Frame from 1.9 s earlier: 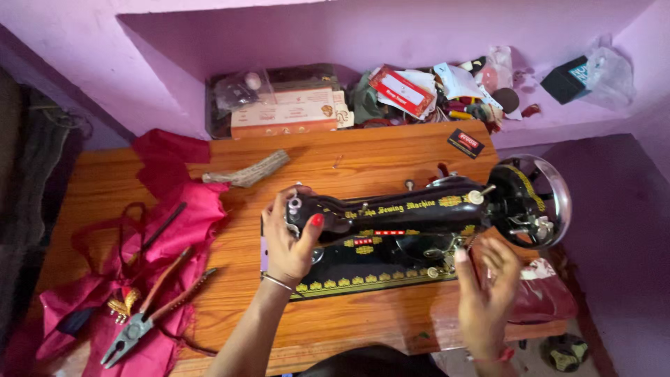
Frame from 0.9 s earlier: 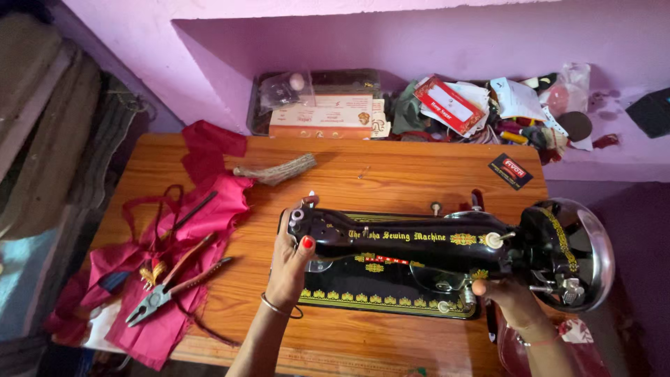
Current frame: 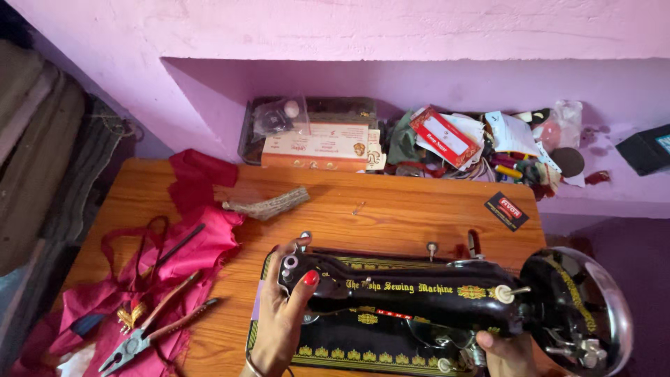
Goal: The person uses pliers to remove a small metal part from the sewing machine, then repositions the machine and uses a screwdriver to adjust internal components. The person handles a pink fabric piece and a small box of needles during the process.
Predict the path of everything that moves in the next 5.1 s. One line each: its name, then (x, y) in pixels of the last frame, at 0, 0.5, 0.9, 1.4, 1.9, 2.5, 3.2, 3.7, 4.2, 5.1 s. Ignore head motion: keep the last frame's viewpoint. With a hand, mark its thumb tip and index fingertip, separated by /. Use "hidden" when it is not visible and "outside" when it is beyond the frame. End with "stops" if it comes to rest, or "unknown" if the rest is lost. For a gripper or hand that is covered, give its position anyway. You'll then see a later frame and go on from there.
black sewing machine: (424, 304) (402, 265) (391, 242) (390, 200) (388, 206) (382, 218) (364, 188) (370, 186) (374, 191) (367, 196)
left hand: (317, 273)/(305, 241) (296, 196)/(299, 185) (301, 158)/(307, 158) (318, 120)/(302, 137) (328, 129)/(315, 144) (324, 141)/(318, 153) (316, 144)/(304, 153) (305, 135)/(288, 152) (274, 180)/(280, 175) (255, 191)/(259, 207)
right hand: (480, 333)/(487, 281) (480, 283)/(484, 252) (462, 207)/(453, 204) (445, 141)/(444, 152) (434, 141)/(438, 158) (429, 149)/(424, 167) (446, 147)/(430, 155) (484, 159)/(455, 161) (490, 164)/(471, 163) (486, 169)/(479, 176)

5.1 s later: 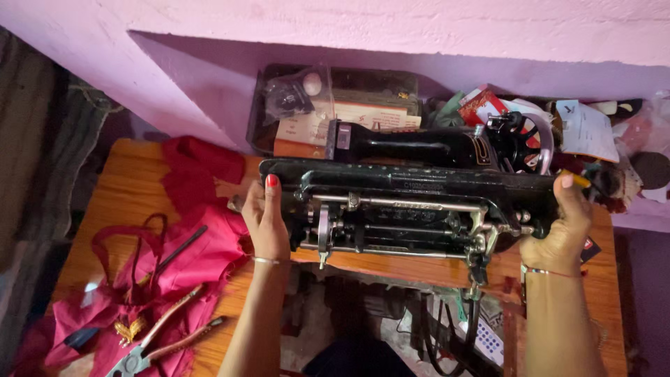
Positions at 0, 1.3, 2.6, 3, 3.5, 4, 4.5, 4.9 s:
black sewing machine: (408, 199) (433, 215) outside (405, 360) (414, 337) (399, 325) (391, 317) (390, 321)
left hand: (271, 182)/(276, 199) (253, 162)/(256, 187) (238, 316)/(241, 343) (280, 296)/(280, 306) (309, 262)/(298, 291) (296, 247)/(298, 250) (296, 242)/(292, 248) (288, 257)/(285, 267)
right hand: (570, 178)/(555, 184) (665, 186)/(614, 205) (550, 304)/(497, 296) (534, 288)/(499, 289) (535, 287)/(504, 294) (520, 276)/(499, 280) (509, 271)/(491, 274) (498, 268)/(493, 267)

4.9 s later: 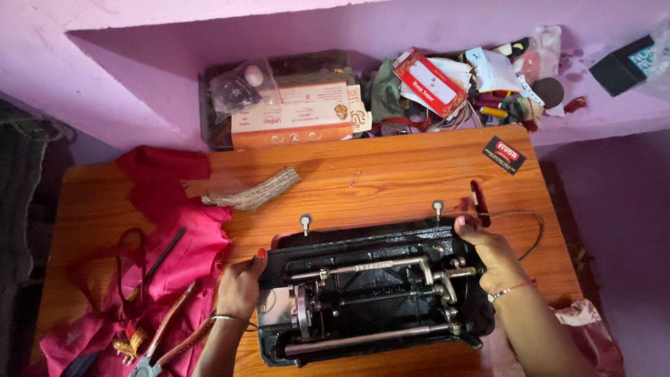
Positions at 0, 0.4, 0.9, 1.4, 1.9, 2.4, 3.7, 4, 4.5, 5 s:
black sewing machine: (372, 291) (358, 292) (364, 285) (367, 282) (365, 280) (358, 271) stops
left hand: (264, 253)/(263, 264) (251, 247)/(244, 239) (262, 239)/(259, 244) (266, 244)/(254, 262) (250, 255)/(240, 270) (255, 320)/(247, 296) (225, 361)/(221, 337) (220, 364)/(215, 332) (267, 344)/(248, 297) (281, 343)/(256, 298)
right hand: (457, 221)/(454, 222) (442, 225)/(448, 221) (449, 219)/(452, 219) (447, 218)/(450, 220) (441, 221)/(475, 195) (434, 224)/(463, 189) (286, 309)/(281, 273) (287, 307)/(279, 273) (288, 302)/(294, 268) (323, 351)/(333, 323)

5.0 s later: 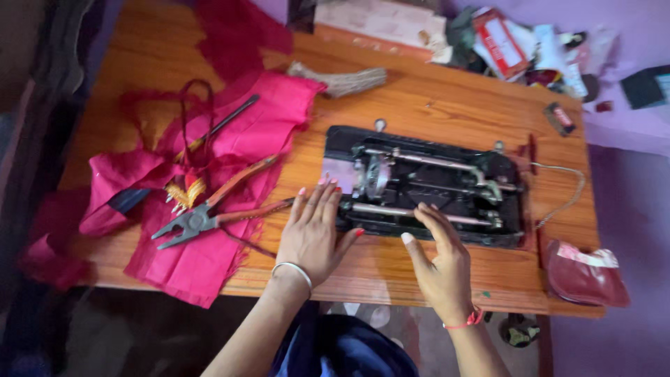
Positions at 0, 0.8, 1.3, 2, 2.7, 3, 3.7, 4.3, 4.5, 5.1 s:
left hand: (360, 229)/(334, 188) (345, 219)/(339, 196) (343, 217)/(340, 203) (343, 215)/(338, 200) (357, 199)/(355, 181) (361, 196)/(361, 174) (295, 187)/(290, 159) (300, 198)/(293, 168) stops
right hand: (407, 235)/(421, 210) (408, 217)/(410, 212) (394, 196)/(406, 175) (396, 191)/(410, 178) (420, 196)/(417, 185) (416, 194)/(408, 185) (420, 198)/(420, 194) (432, 203)/(425, 196) (432, 198)/(421, 191) (424, 198)/(421, 189)

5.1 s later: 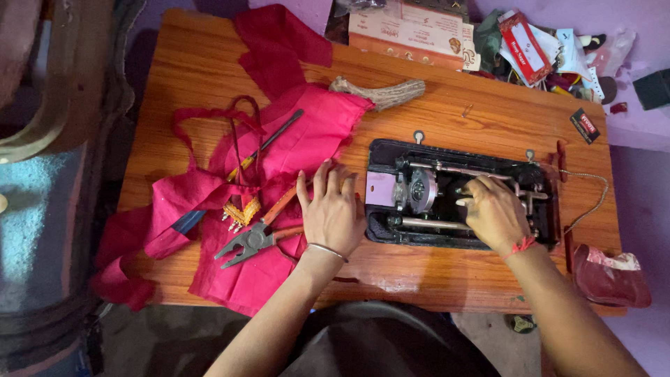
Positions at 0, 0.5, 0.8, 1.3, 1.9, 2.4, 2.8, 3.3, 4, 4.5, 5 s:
left hand: (355, 205)/(351, 175) (356, 202)/(353, 175) (356, 200)/(353, 176) (357, 200)/(353, 177) (356, 197)/(352, 179) (354, 197)/(352, 180) (355, 196)/(355, 179) (390, 200)/(380, 173) (394, 190)/(395, 170) (410, 203)/(418, 160) (414, 209)/(418, 163)
right hand: (472, 201)/(469, 192) (471, 202)/(466, 196) (474, 199)/(469, 193) (461, 204)/(469, 189) (471, 200)/(466, 199) (455, 196)/(457, 184) (459, 196)/(456, 186) (446, 196)/(450, 187) (443, 192)/(447, 187) (506, 211)/(511, 187) (525, 201)/(526, 191)

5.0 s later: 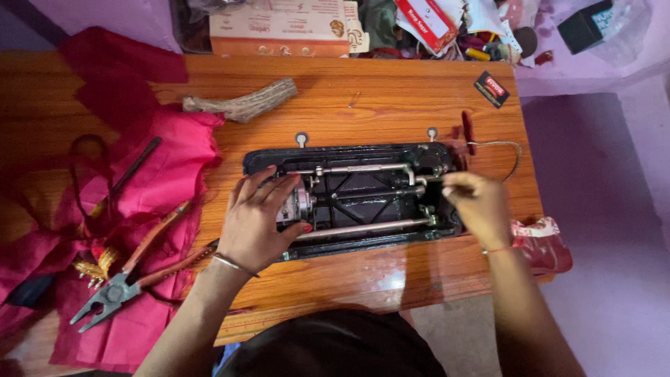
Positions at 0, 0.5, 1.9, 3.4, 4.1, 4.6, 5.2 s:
left hand: (305, 228)/(297, 178) (301, 229)/(294, 177) (353, 231)/(360, 198) (300, 226)/(300, 172) (305, 226)/(287, 172) (341, 221)/(343, 191) (342, 195)/(344, 199)
right hand: (443, 190)/(444, 179) (431, 179)/(421, 187) (418, 180)/(428, 186) (338, 198)/(340, 194) (353, 198)/(349, 200) (358, 200)/(359, 185) (377, 202)/(364, 190)

